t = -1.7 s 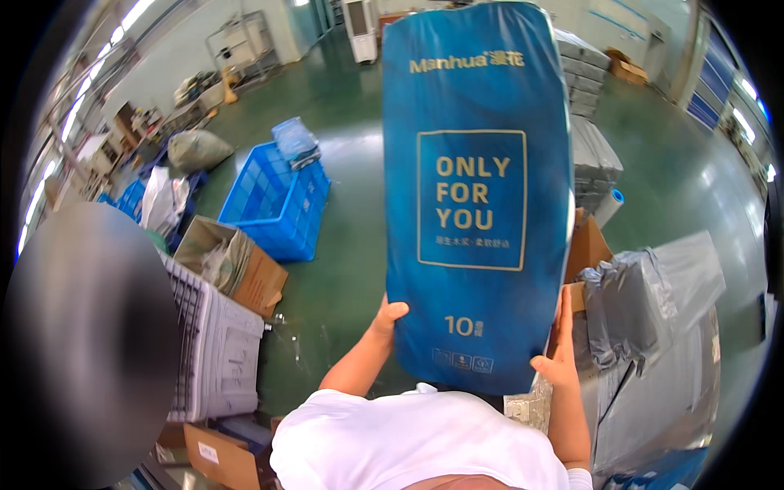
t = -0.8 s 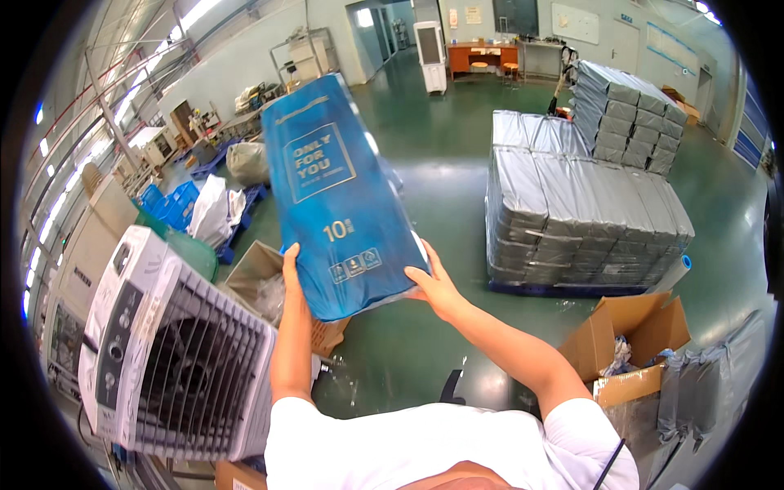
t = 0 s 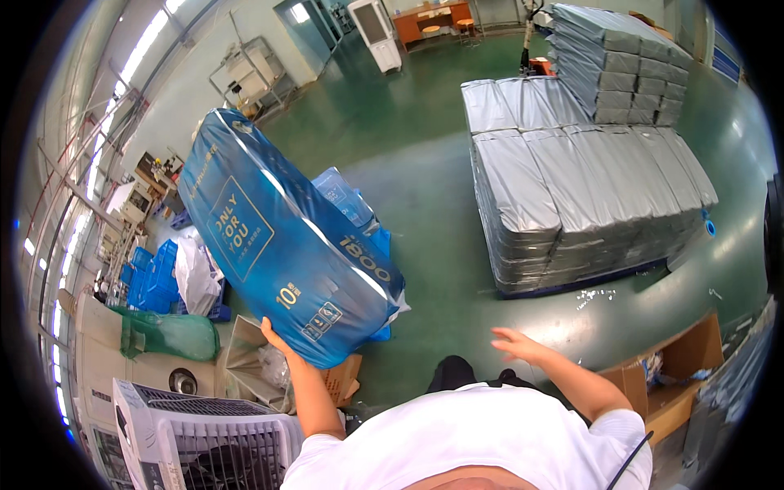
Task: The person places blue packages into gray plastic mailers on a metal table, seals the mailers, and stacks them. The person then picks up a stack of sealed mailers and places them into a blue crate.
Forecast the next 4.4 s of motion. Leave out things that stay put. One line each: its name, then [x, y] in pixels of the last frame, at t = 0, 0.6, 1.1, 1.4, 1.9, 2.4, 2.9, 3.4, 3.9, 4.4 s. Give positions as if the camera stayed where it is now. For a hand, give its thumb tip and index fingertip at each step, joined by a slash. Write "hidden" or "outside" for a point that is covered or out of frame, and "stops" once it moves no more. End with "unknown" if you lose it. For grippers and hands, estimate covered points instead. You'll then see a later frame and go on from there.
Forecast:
blue tissue package: [284, 239] [304, 192] [332, 215] [332, 208] hidden hidden hidden hidden hidden hidden
left hand: [266, 317]/[283, 293] [285, 220]/[298, 215] [318, 229]/[328, 230] [321, 254]/[326, 258] [496, 327]/[499, 326] [557, 469]/[559, 468] outside unknown
right hand: [493, 346]/[492, 331] [466, 305]/[474, 304] [454, 307]/[463, 309] [453, 337]/[461, 338] [452, 430]/[462, 431] outside unknown

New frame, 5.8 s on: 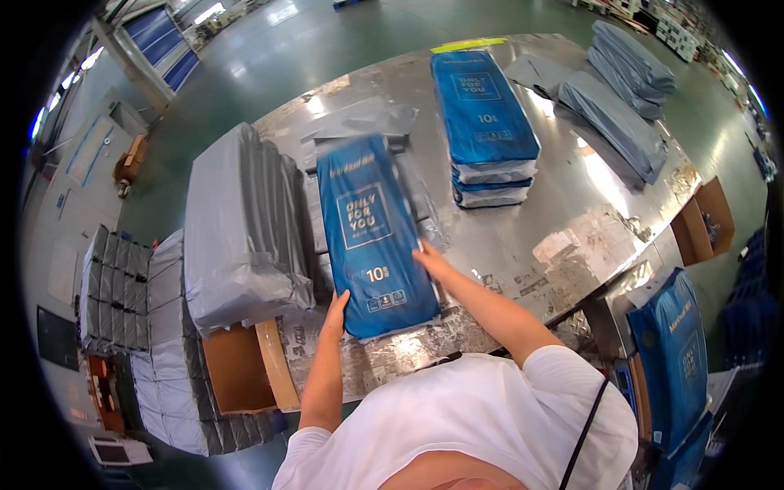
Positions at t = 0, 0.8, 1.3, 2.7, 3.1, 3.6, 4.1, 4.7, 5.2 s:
blue tissue package: [671, 361] [675, 359] [650, 303] [608, 156] [585, 90] [490, 93] stops
blue tissue package: [684, 453] [684, 453] [684, 453] [684, 453] [684, 453] [684, 453] [683, 356] [658, 290] [568, 164]
left hand: [346, 292]/[339, 280] [399, 256]/[393, 231] [402, 258]/[395, 233] [561, 155]/[580, 161] [504, 91]/[530, 93] [435, 117]/[444, 122] [417, 192]/[421, 180] [472, 281]/[479, 274] [522, 215]/[520, 219]
right hand: [413, 252]/[420, 238] [644, 300]/[648, 289] [622, 209]/[625, 220] [641, 127]/[646, 115] [633, 89]/[649, 56] [531, 157]/[543, 143] [636, 330]/[647, 307] [634, 230]/[632, 233] [625, 201]/[622, 209]

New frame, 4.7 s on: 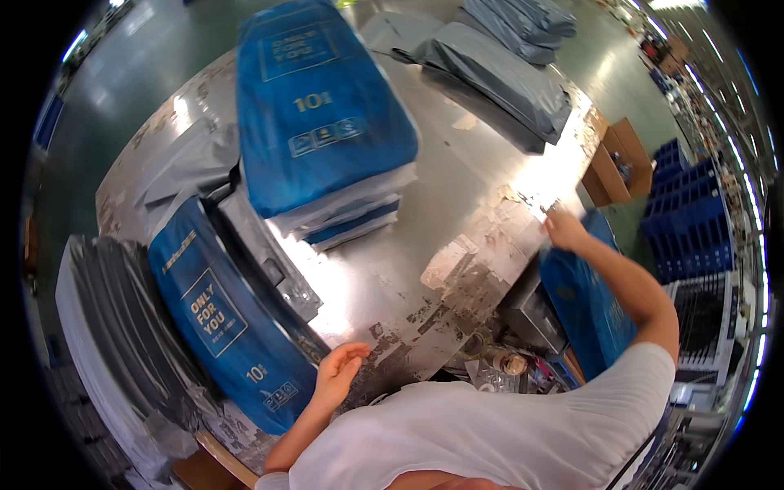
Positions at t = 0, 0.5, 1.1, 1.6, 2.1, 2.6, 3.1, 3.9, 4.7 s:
blue tissue package: [588, 300] [451, 151] [483, 171] [506, 221] [496, 211] [322, 7] [297, 80] stops
blue tissue package: hidden [658, 380] [658, 380] [658, 380] [658, 380] [658, 380] [658, 380] [631, 318] [538, 186]
left hand: [358, 359]/[364, 346] [400, 237]/[399, 235] [435, 183]/[436, 184] [485, 208]/[467, 216] [451, 356]/[425, 245] [194, 109]/[221, 95] [216, 225]/[223, 211] [335, 373]/[341, 365] [404, 242]/[402, 237]
right hand: [548, 222]/[545, 224] [530, 181]/[525, 185] [556, 193]/[528, 191] [569, 235]/[532, 225] [517, 256]/[487, 230] outside [442, 279]/[442, 265] [552, 283]/[551, 282] [501, 208]/[483, 214]

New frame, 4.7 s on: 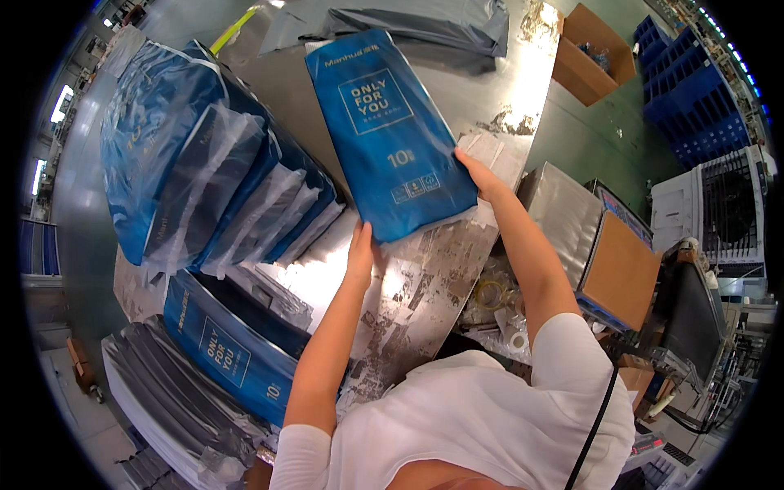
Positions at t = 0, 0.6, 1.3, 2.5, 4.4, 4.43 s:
blue tissue package: [390, 135] [411, 159] [461, 256] [408, 181] outside outside
left hand: [362, 225]/[365, 217] [380, 244]/[380, 248] [319, 246]/[330, 242] [332, 266]/[328, 291] outside outside
right hand: [457, 148]/[445, 161] [466, 212]/[463, 217] [509, 191]/[497, 198] [500, 185]/[486, 199] outside outside

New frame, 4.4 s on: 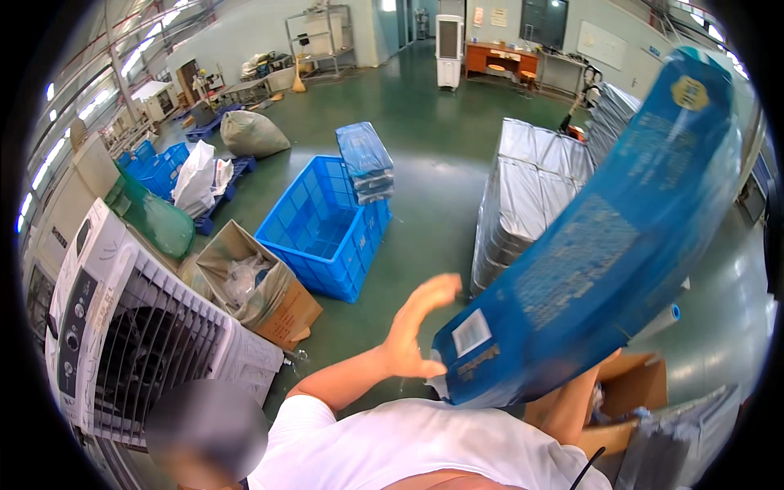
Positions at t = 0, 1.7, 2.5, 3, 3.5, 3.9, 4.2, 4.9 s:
blue tissue package: [594, 251] [365, 149] stops
left hand: [455, 376]/[453, 303] [343, 233]/[342, 235] [441, 318]/[443, 320] [509, 473]/[504, 474] outside/[589, 484] outside/[587, 489] outside outside
right hand: [622, 343]/[612, 302] [434, 233]/[437, 238] [387, 378]/[386, 384] [425, 480]/[429, 484] outside outside outside outside

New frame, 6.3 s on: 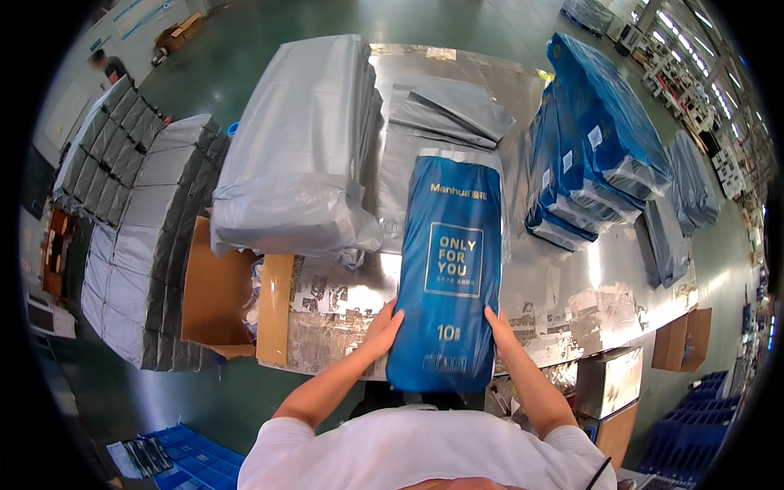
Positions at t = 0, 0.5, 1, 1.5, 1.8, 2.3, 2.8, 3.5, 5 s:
blue tissue package: [450, 269] [441, 300] [441, 300] [441, 300] [441, 300] hidden hidden hidden hidden
gray plastic mailer: [441, 137] [441, 137] [461, 169] [458, 179] [462, 252] [461, 289] [465, 290] [450, 303] [514, 286]
left hand: [402, 312]/[399, 299] [385, 208]/[390, 201] [396, 191]/[397, 188] [378, 242]/[378, 245] [377, 354]/[373, 348] [386, 373]/[377, 369] [388, 367]/[375, 368] [380, 383]/[384, 387] [379, 323]/[382, 317]
right hand: [488, 308]/[484, 302] [488, 216]/[486, 205] [493, 207]/[494, 206] [482, 255]/[484, 256] [484, 357]/[486, 354] [464, 373]/[465, 363] [446, 328]/[450, 313] [447, 377]/[442, 381] [513, 314]/[514, 312]

